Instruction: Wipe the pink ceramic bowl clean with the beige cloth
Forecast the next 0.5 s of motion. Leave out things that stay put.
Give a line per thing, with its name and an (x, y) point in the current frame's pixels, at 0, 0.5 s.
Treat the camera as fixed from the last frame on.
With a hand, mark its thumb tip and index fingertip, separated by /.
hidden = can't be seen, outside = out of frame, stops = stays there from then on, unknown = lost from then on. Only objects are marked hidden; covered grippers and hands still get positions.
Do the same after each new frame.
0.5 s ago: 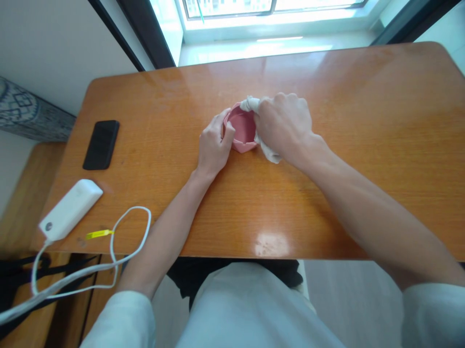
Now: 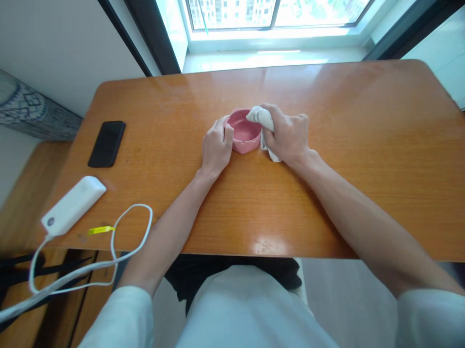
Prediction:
beige cloth: (264, 126) (239, 193)
right hand: (264, 123)/(259, 108) (229, 214)/(215, 184)

